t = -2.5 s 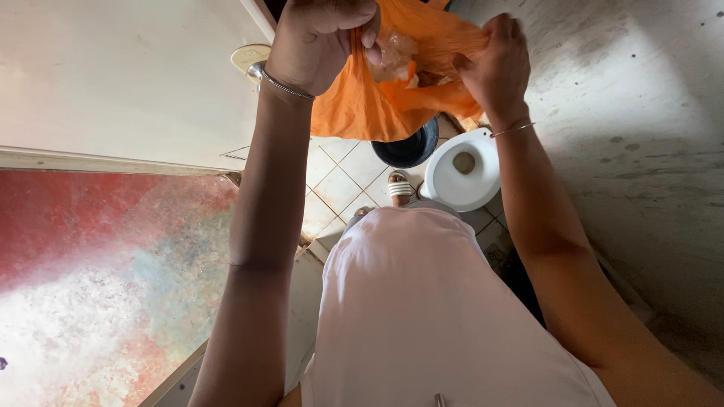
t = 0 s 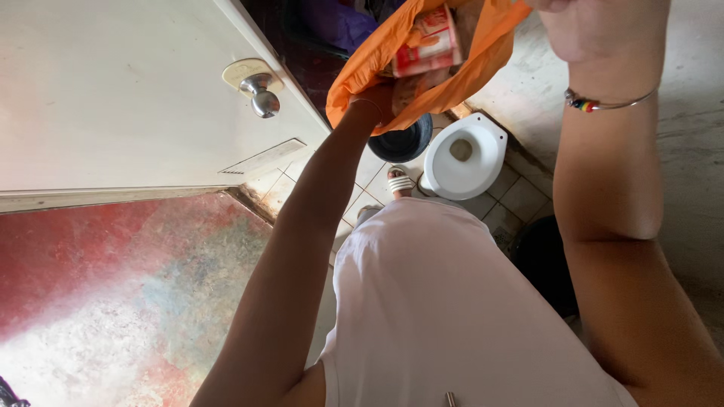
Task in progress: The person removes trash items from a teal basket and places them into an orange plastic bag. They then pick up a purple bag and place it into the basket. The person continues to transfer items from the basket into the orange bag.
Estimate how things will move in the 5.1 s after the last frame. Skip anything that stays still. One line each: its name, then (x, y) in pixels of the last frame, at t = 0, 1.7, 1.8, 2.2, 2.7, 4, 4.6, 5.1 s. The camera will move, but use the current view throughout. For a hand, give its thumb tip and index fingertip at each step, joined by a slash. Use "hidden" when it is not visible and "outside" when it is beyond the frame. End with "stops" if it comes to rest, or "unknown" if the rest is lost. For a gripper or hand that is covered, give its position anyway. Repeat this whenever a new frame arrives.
orange plastic bag: (424, 62) (413, 71) (407, 76) (414, 58) (427, 17) outside (425, 6) (436, 46)
flat whitish plastic wrapper: hidden hidden hidden hidden hidden outside outside (434, 2)
left hand: (398, 100)/(406, 80) (356, 42)/(352, 10) (354, 53)/outside (340, 14)/outside outside outside (391, 12)/outside (421, 34)/outside

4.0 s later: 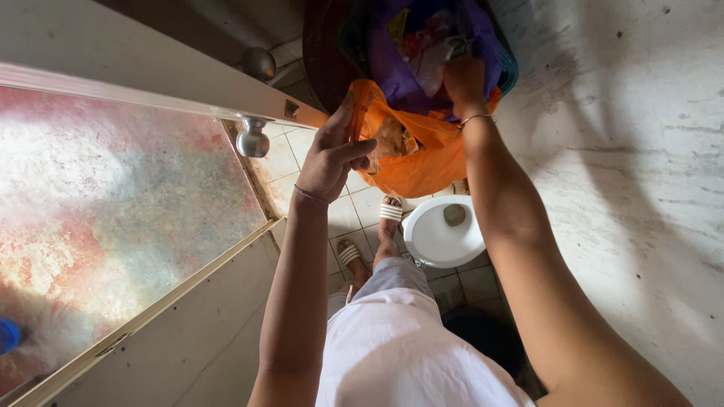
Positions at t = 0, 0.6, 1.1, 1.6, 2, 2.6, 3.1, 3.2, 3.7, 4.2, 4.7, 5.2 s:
orange plastic bag: (407, 147) (423, 180) (407, 230) (372, 234) (363, 215) (373, 245) (362, 222) (363, 230) (387, 189) (403, 166) (402, 157) (424, 168)
flat whitish plastic wrapper: (430, 63) (471, 75) (444, 158) (411, 149) (391, 144) stops
left hand: (373, 146)/(361, 86) (388, 175)/(377, 113) (396, 222)/(405, 151) (368, 256)/(382, 199) (311, 241)/(318, 236) (352, 258)/(375, 221) (341, 244)/(365, 196) (343, 253)/(362, 206) (355, 187)/(378, 137) (363, 140)/(375, 127) (348, 136)/(354, 108) (391, 160)/(382, 102)
right hand: (445, 68)/(449, 79) (512, 81)/(516, 78) (476, 176)/(477, 171) (366, 206)/(361, 193) (420, 209)/(405, 194) (374, 213)/(367, 186) (361, 172)/(360, 160) (354, 183)/(351, 175) (432, 162)/(450, 129) (445, 124)/(448, 121) (456, 103)/(458, 103) (456, 79)/(455, 62)

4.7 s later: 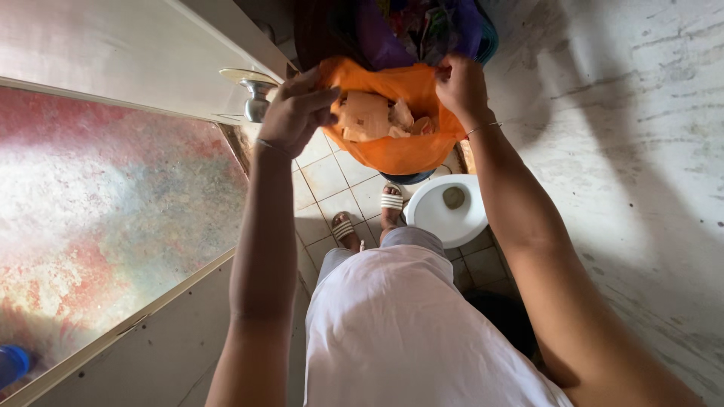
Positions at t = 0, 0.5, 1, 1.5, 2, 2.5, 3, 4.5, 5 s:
orange plastic bag: (390, 120) (410, 114) (402, 111) (404, 120) (408, 133) (395, 179) (372, 231) (365, 212) (392, 153)
green and white carton: (436, 31) (436, 31) (434, 33) (432, 35) (433, 35) (413, 149) (381, 230) (361, 183) (367, 176)
left hand: (336, 91)/(341, 68) (378, 107)/(366, 57) (370, 108)/(362, 59) (366, 117)/(359, 62) (375, 117)/(374, 54) (369, 148)/(379, 86) (355, 194)/(374, 135) (331, 199)/(351, 132) (338, 157)/(346, 90)
right hand: (438, 70)/(439, 70) (437, 52)/(434, 36) (431, 55)/(426, 44) (446, 34)/(440, 23) (461, 27)/(457, 23) (459, 142)/(467, 113) (430, 186)/(431, 162) (388, 155)/(380, 135) (423, 179)/(431, 132)

